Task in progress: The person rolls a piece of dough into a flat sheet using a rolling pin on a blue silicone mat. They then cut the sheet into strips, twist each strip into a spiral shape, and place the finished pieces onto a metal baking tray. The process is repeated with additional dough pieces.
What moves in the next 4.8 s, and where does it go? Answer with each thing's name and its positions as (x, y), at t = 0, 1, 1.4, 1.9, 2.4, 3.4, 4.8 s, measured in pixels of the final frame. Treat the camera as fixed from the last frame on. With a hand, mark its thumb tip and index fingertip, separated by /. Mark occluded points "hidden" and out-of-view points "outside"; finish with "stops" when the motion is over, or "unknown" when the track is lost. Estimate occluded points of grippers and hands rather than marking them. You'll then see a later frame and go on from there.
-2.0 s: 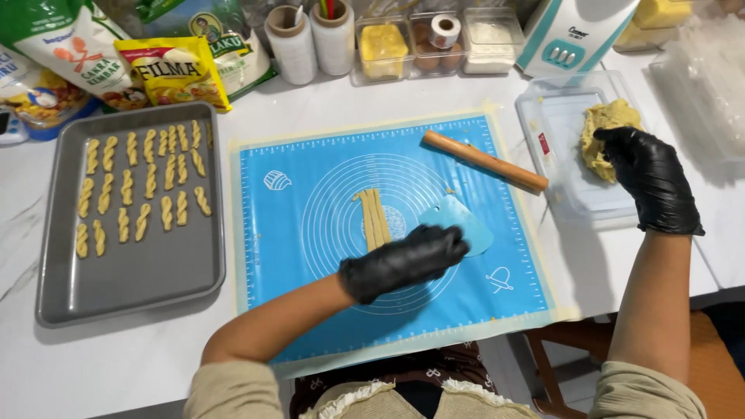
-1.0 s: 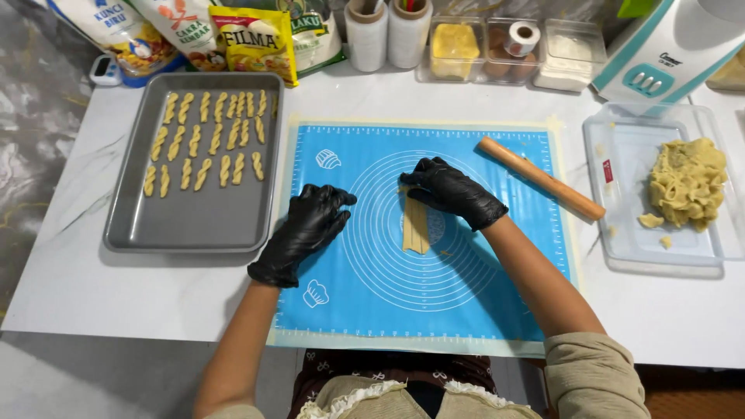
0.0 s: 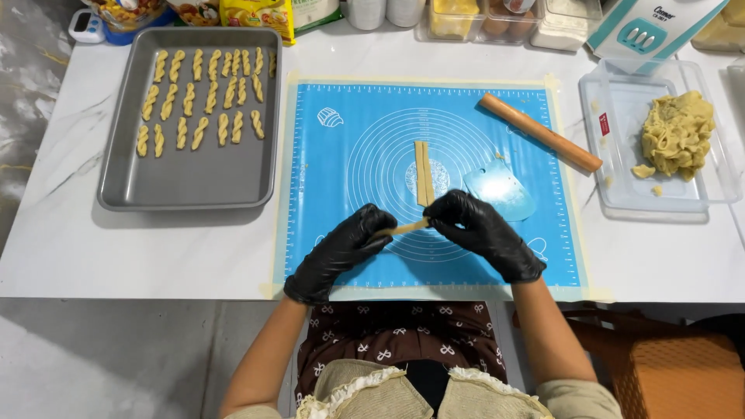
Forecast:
pale yellow dough strip: (406, 228) (400, 237) (398, 241) (398, 231) (392, 230) hidden hidden
left hand: (393, 235)/(396, 218) (409, 284)/(406, 238) (403, 277)/(394, 227) (403, 284)/(401, 237) (384, 245)/(387, 212) (407, 281)/(390, 219) (384, 289)/(381, 229)
right hand: (430, 224)/(426, 215) (409, 285)/(403, 241) (406, 279)/(400, 231) (403, 276)/(401, 230) (408, 266)/(396, 230) (396, 269)/(391, 221) (395, 269)/(381, 227)

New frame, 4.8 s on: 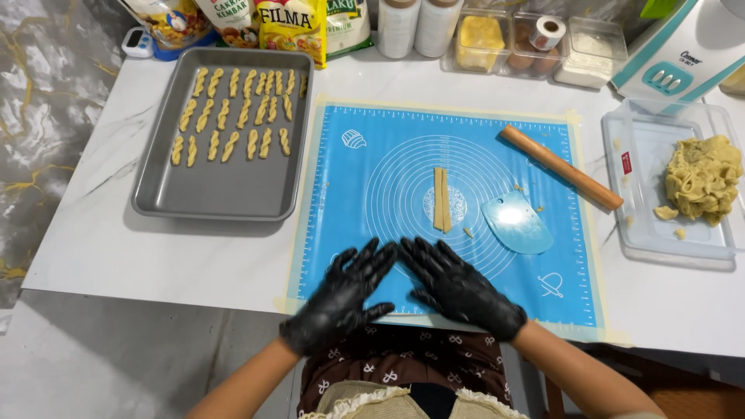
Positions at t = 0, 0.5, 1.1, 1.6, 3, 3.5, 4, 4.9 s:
pale yellow dough strip: hidden (386, 248) (385, 233) (390, 243) (382, 244) (381, 242) (388, 235) (382, 224)
left hand: (395, 310)/(396, 250) (376, 288)/(371, 235) (352, 244)/(353, 235) (365, 257)/(365, 235) (371, 298)/(368, 258) (386, 308)/(391, 272) (390, 284)/(400, 262) (382, 261)/(386, 252)
right hand: (407, 291)/(396, 248) (415, 289)/(404, 246) (415, 236)/(407, 221) (424, 244)/(416, 228) (407, 253)/(395, 215) (391, 235)/(373, 205) (417, 235)/(390, 213) (385, 206)/(370, 204)

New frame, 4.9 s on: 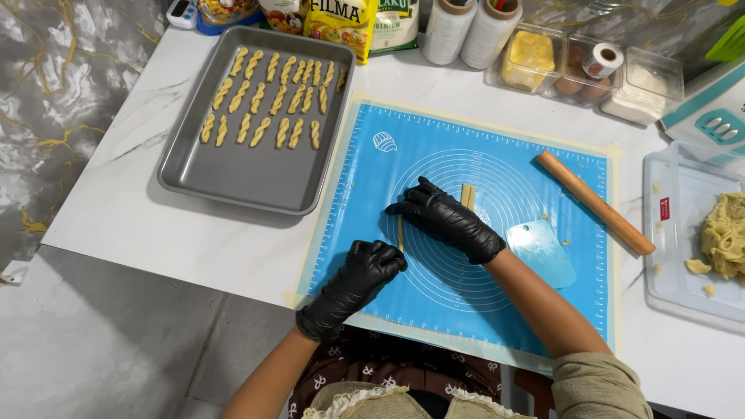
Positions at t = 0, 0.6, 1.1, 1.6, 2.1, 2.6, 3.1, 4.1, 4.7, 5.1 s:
pale yellow dough strip: (400, 233) (432, 226) (448, 240) (445, 220) (464, 229) (444, 228) (362, 205) (200, 161) stops
pale yellow dough strip: (464, 197) (464, 197) (464, 197) (464, 197) (464, 197) (464, 197) (464, 197) (464, 197) (463, 211) (470, 225)
left hand: (394, 270)/(400, 262) (403, 226)/(410, 223) (446, 226)/(454, 173) (453, 241)/(444, 193) (450, 238)/(456, 231) (433, 228)/(437, 210) (363, 198)/(368, 193) (192, 172)/(200, 159) (375, 195)/(375, 188) (464, 218)/(464, 170)
right hand: (407, 217)/(392, 212) (469, 232)/(455, 221) (461, 238)/(442, 217) (462, 224)/(453, 212) (482, 234)/(480, 226) (464, 243)/(464, 241) (403, 236)/(397, 218) (470, 205)/(456, 182) (469, 191)/(460, 176) (464, 198)/(450, 178)

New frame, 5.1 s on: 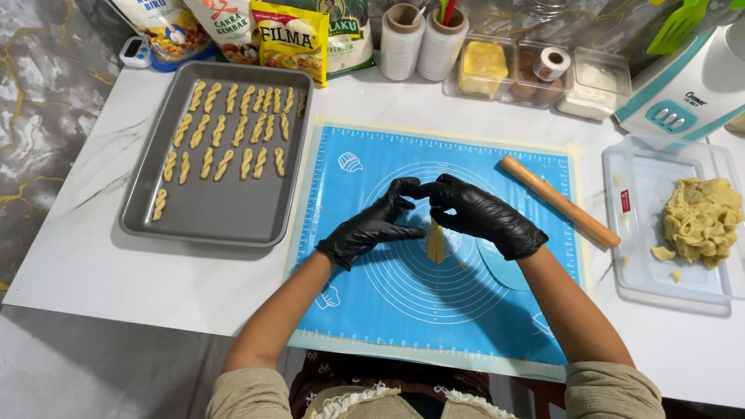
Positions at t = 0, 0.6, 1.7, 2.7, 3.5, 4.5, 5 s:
pale yellow dough strip: (433, 239) (416, 250) (385, 230) (387, 225) (380, 228) (375, 222) (378, 213)
left hand: (430, 230)/(426, 182) (399, 268)/(401, 249) (395, 264)/(380, 207) (386, 291)/(374, 227) (373, 266)/(376, 222) (381, 275)/(371, 218) (356, 253)/(347, 201)
right hand: (429, 210)/(413, 191) (440, 245)/(428, 232) (386, 262)/(390, 210) (404, 277)/(400, 230) (390, 276)/(387, 223) (383, 265)/(378, 214) (416, 249)/(413, 203)

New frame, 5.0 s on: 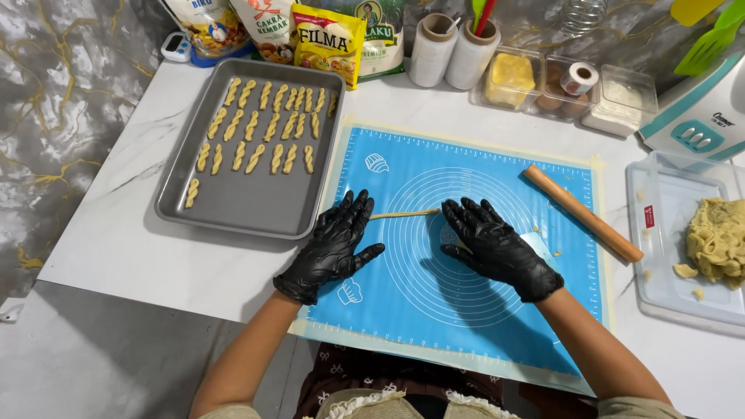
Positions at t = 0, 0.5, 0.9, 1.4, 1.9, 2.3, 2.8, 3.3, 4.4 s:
pale yellow dough strip: (404, 214) (395, 211) (400, 209) (403, 205) (407, 193) (403, 205) (421, 234) (417, 223) (417, 227)
left hand: (380, 252)/(374, 201) (374, 255)/(374, 213) (383, 269)/(394, 234) (411, 266)/(412, 232) (394, 226)/(407, 213) (383, 207)/(378, 202) (417, 228)/(420, 162) (413, 232)/(401, 160) (404, 220)/(408, 208)
right hand: (439, 252)/(438, 206) (419, 239)/(415, 200) (417, 220)/(410, 185) (418, 195)/(395, 166) (416, 186)/(396, 160) (427, 201)/(408, 177) (430, 235)/(408, 215) (429, 220)/(413, 208) (436, 246)/(435, 238)

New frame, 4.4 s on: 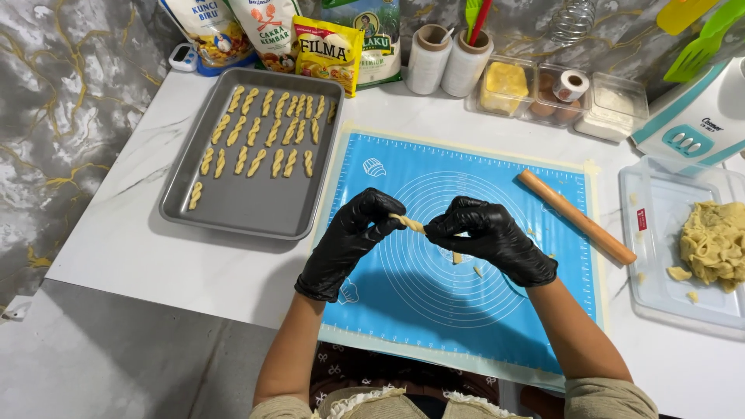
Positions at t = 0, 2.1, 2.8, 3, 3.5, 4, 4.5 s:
pale yellow dough strip: (411, 223) (215, 190) stops
pale yellow dough strip: (456, 253) (456, 253) (448, 240) (442, 221) (444, 217) (430, 207) (432, 207)
left hand: (400, 219)/(403, 207) (340, 228)/(349, 202) (437, 253)/(438, 204) (437, 241)/(438, 205) (432, 243)/(433, 202) (434, 218)/(430, 171) (436, 250)/(434, 189)
right hand: (430, 245)/(430, 236) (439, 185)/(435, 181) (446, 221)/(429, 204) (453, 210)/(439, 190) (452, 241)/(451, 205) (430, 226)/(437, 183) (426, 234)/(428, 192)

